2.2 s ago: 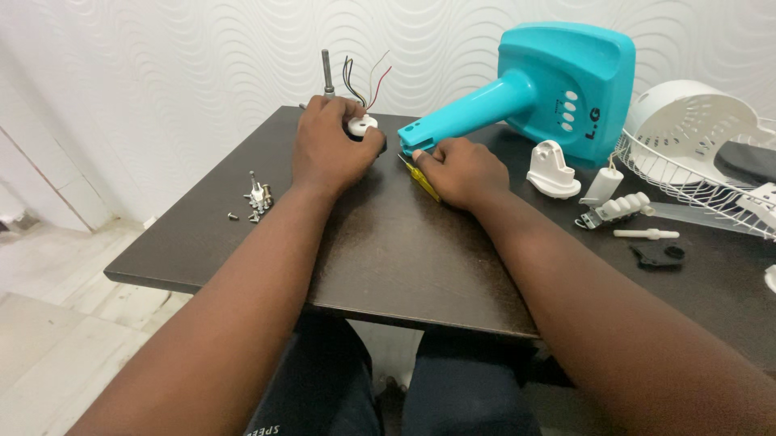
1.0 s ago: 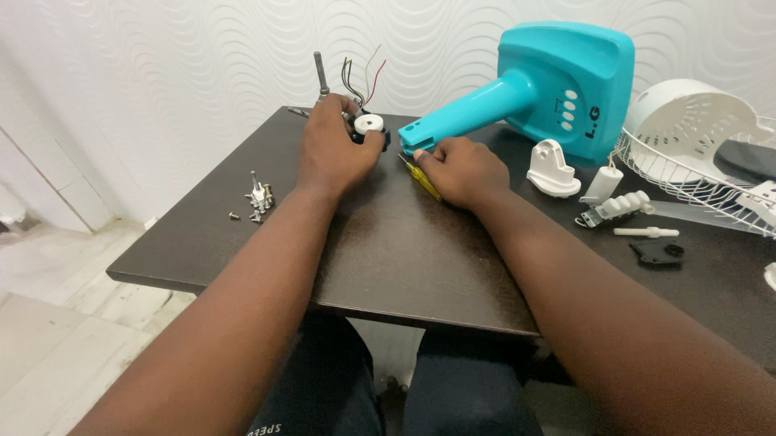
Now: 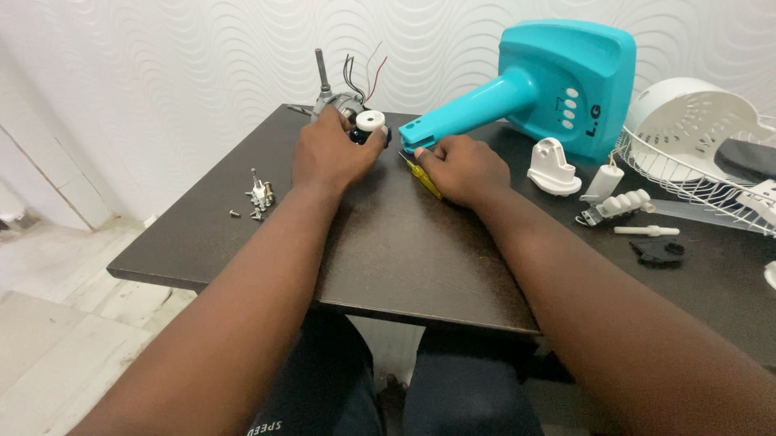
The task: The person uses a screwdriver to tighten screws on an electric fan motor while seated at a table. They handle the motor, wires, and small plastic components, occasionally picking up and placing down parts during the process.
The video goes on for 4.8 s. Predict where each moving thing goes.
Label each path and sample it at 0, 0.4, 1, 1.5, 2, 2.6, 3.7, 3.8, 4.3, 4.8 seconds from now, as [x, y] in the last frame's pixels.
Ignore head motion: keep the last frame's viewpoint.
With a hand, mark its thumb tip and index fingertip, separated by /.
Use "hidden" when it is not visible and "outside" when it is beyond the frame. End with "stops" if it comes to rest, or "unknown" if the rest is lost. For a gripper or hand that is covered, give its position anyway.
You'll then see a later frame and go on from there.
left hand: [384, 134]/[346, 133] [386, 128]/[342, 134] [386, 128]/[327, 132] [387, 135]/[329, 126] [386, 137]/[329, 126] [396, 164]/[318, 144] [289, 228]/[270, 235] [286, 228]/[254, 235] [272, 228]/[242, 234] [269, 224]/[216, 223]

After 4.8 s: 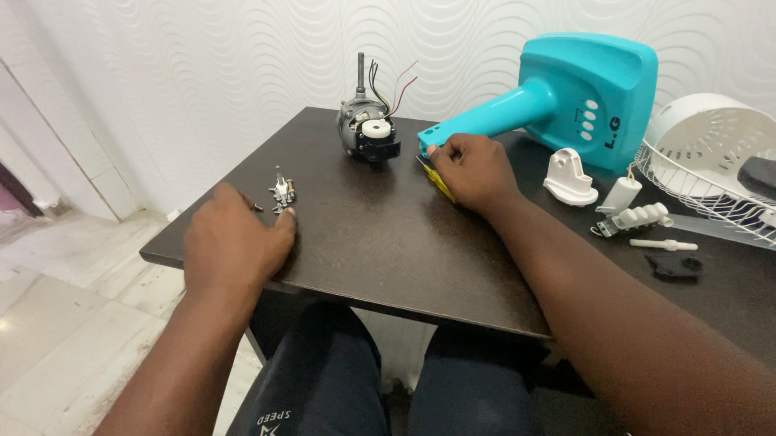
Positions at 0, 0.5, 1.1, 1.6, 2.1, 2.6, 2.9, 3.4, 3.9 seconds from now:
left hand: [291, 216]/[240, 213] [282, 202]/[243, 201] [278, 168]/[264, 175] [283, 167]/[271, 172] [260, 172]/[247, 172] [258, 194]/[270, 189] [270, 192]/[277, 192] [271, 191]/[275, 191] [275, 193]/[285, 193]

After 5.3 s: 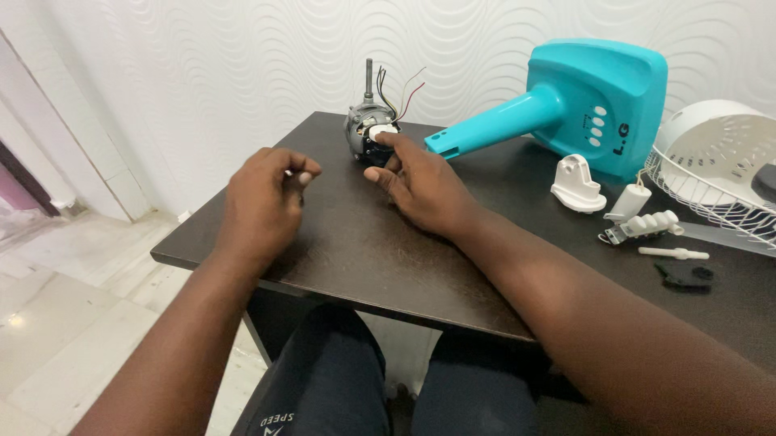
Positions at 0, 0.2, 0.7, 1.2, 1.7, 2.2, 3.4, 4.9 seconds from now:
yellow screwdriver: hidden hidden hidden hidden hidden [432, 173] [414, 169] [419, 178]
small silver screw: hidden hidden [393, 143] [402, 162] [428, 155] [387, 159] [387, 159] [378, 187]
left hand: [305, 177]/[309, 173] [355, 160]/[360, 155] [381, 141]/[382, 137] [357, 116]/[356, 123] [384, 130]/[356, 121] [376, 145]/[349, 117] [372, 143]/[359, 108] [360, 139]/[361, 120]
right hand: [368, 175]/[379, 138] [370, 183]/[376, 156] [393, 157]/[396, 141] [399, 160]/[404, 156] [432, 156]/[433, 153] [432, 183]/[433, 165] [439, 177]/[422, 165] [381, 193]/[379, 180]

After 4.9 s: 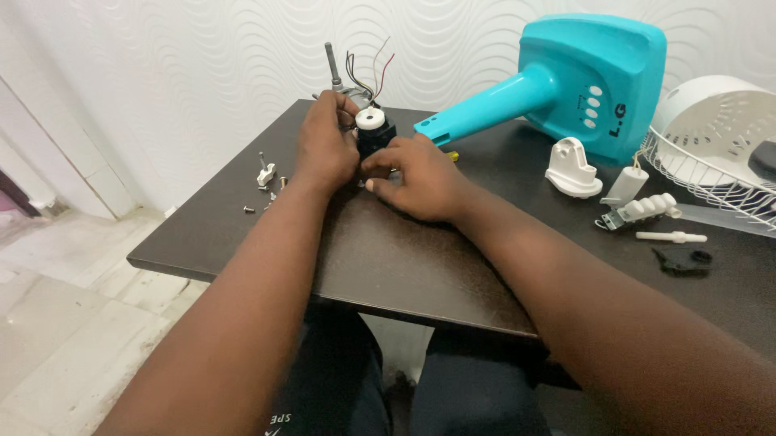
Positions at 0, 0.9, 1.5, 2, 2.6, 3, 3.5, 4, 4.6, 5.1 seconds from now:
grey fan motor with wires and black gearbox: [364, 117] [373, 126] stops
small silver screw: [361, 184] [398, 132] [405, 123] [399, 127] [394, 127] [378, 121] stops
left hand: [348, 131]/[348, 111] [358, 128]/[358, 122] [368, 128]/[365, 119] [372, 125]/[366, 118] [391, 127]/[381, 124] [376, 121]/[369, 118] [375, 123]/[366, 124] stops
right hand: [371, 188]/[367, 174] [397, 137]/[401, 126] [407, 124]/[406, 113] [403, 131]/[406, 108] [396, 129]/[414, 112] [401, 129]/[411, 110] [390, 152]/[390, 130] [391, 153]/[390, 131] [389, 153]/[395, 125] [391, 153]/[392, 131]

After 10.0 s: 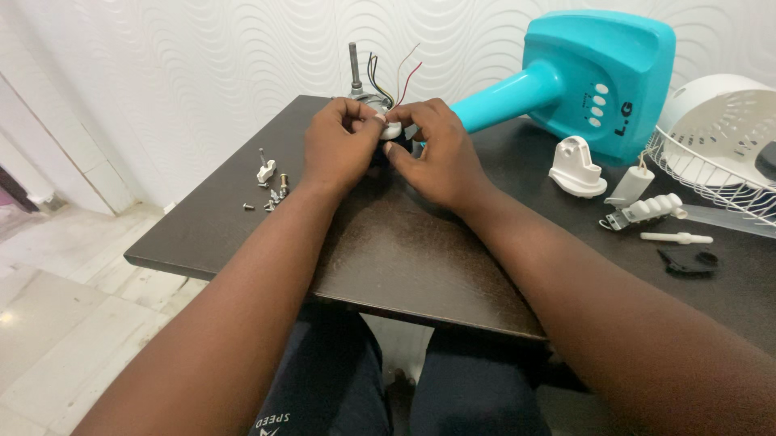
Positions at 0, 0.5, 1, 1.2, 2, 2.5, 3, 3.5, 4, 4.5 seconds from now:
yellow screwdriver: hidden hidden hidden hidden hidden [404, 165] [411, 164] [418, 160] [418, 149] [418, 137]
left hand: [377, 119]/[370, 122] [376, 120]/[370, 121] [376, 119]/[369, 120] [374, 119]/[369, 120] [377, 120]/[370, 118] [365, 111]/[358, 114] [356, 117]/[333, 126] [361, 119]/[333, 133] [361, 120]/[335, 136] [360, 110]/[350, 161]
right hand: [391, 151]/[389, 118] [391, 150]/[392, 119] [389, 150]/[392, 117] [390, 150]/[393, 121] [392, 151]/[391, 119] [411, 141]/[414, 121] [422, 166]/[425, 162] [427, 164]/[432, 165] [443, 126]/[454, 143] [404, 144]/[401, 121]

